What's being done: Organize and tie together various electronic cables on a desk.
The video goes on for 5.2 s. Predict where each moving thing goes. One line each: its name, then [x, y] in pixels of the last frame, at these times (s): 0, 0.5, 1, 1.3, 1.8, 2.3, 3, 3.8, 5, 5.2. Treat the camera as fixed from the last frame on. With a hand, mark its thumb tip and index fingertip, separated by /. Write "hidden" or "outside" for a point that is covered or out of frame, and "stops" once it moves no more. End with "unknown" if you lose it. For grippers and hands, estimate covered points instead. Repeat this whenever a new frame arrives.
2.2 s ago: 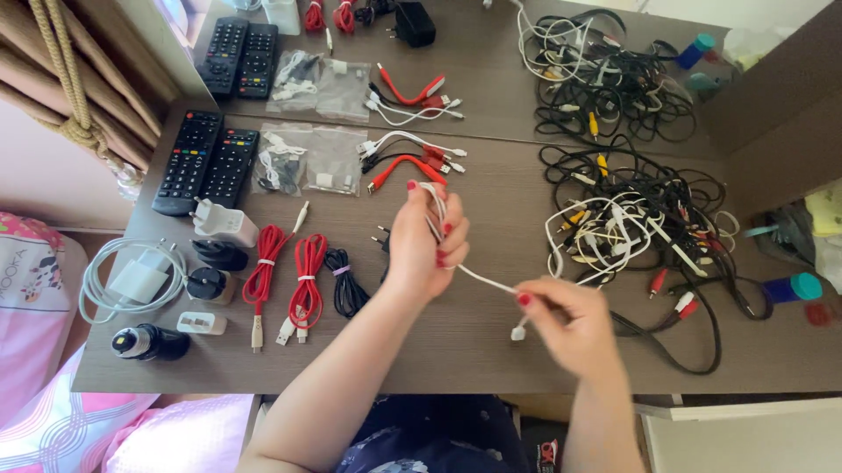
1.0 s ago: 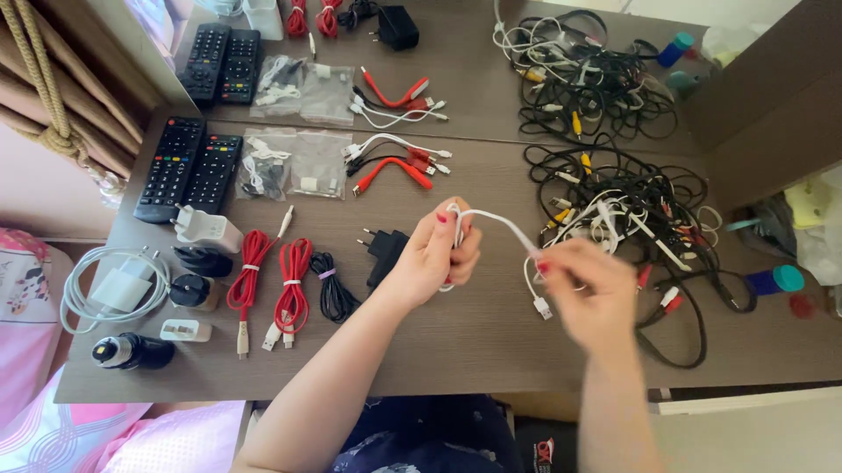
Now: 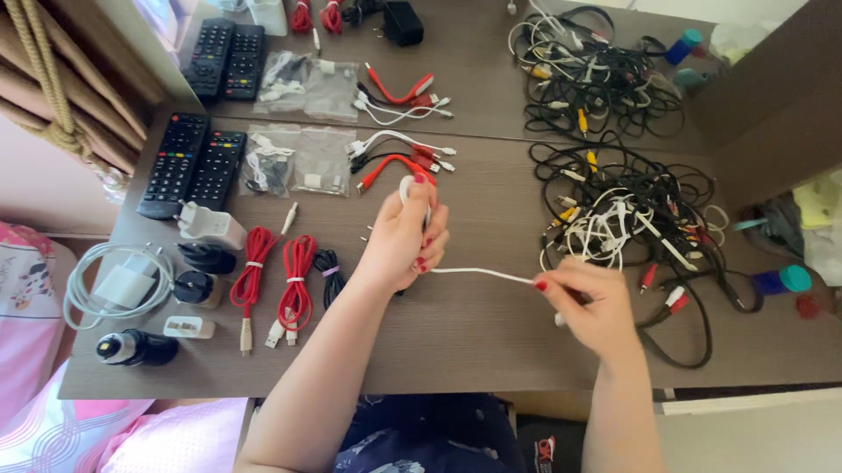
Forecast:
long white USB cable: [426, 236] [480, 236] [456, 209] [462, 235] [416, 238] [449, 263] [474, 251] [445, 227] [477, 263] [467, 249]
short white adapter cable: hidden hidden hidden hidden hidden hidden hidden [539, 208] [545, 295] [545, 301]
left hand: [418, 182]/[430, 210] [486, 230]/[491, 257] [453, 204]/[457, 228] [486, 229]/[473, 236] [383, 174]/[404, 202] [465, 214]/[481, 231] [497, 238]/[499, 267] [456, 200]/[468, 215] [498, 244]/[488, 278] [465, 211]/[478, 259]
right hand: [539, 286]/[532, 284] [526, 242]/[532, 244] [512, 263]/[502, 254] [467, 277]/[470, 269] [514, 273]/[524, 263] [534, 267]/[543, 264] [537, 253]/[547, 233] [580, 263]/[579, 250] [521, 259]/[512, 243] [554, 245]/[545, 240]

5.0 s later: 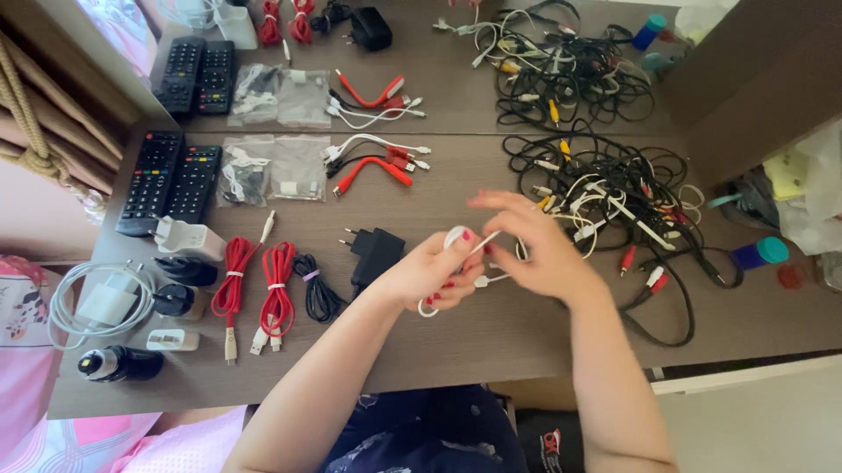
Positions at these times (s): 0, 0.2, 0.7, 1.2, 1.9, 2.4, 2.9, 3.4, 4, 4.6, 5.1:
long white USB cable: [454, 256] [444, 244] [439, 241] [432, 237] [407, 230] [440, 284] [445, 255] [443, 242] [445, 269] [573, 296] [679, 300]
short white adapter cable: [503, 276] [515, 284] hidden hidden [504, 295] stops
left hand: [472, 236]/[466, 270] [438, 206]/[455, 253] [415, 203]/[451, 231] [426, 198]/[440, 223] [397, 179]/[414, 207] [472, 240]/[479, 263] [460, 219]/[458, 263] [424, 199]/[454, 233] [479, 260]/[482, 265] [574, 330]/[569, 322] [684, 320]/[670, 328]
right hand: [497, 249]/[486, 234] [529, 234]/[520, 229] [449, 264]/[451, 260] [445, 271]/[450, 257] [467, 306]/[464, 315] [501, 271]/[500, 261] [521, 246]/[512, 225] [448, 255]/[454, 254] [506, 256]/[502, 239] [561, 288]/[575, 289] [780, 304]/[772, 296]

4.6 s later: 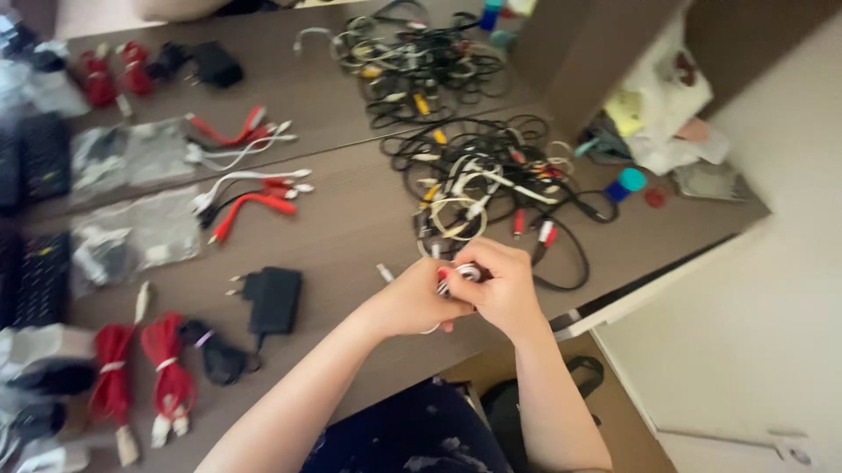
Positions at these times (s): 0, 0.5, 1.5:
long white USB cable: [460, 276] [561, 249] [544, 218]
left hand: [471, 307]/[466, 301] [568, 265]/[561, 275] [553, 235]/[547, 247]
right hand: [446, 272]/[459, 269] [636, 228]/[629, 223] [622, 208]/[644, 186]

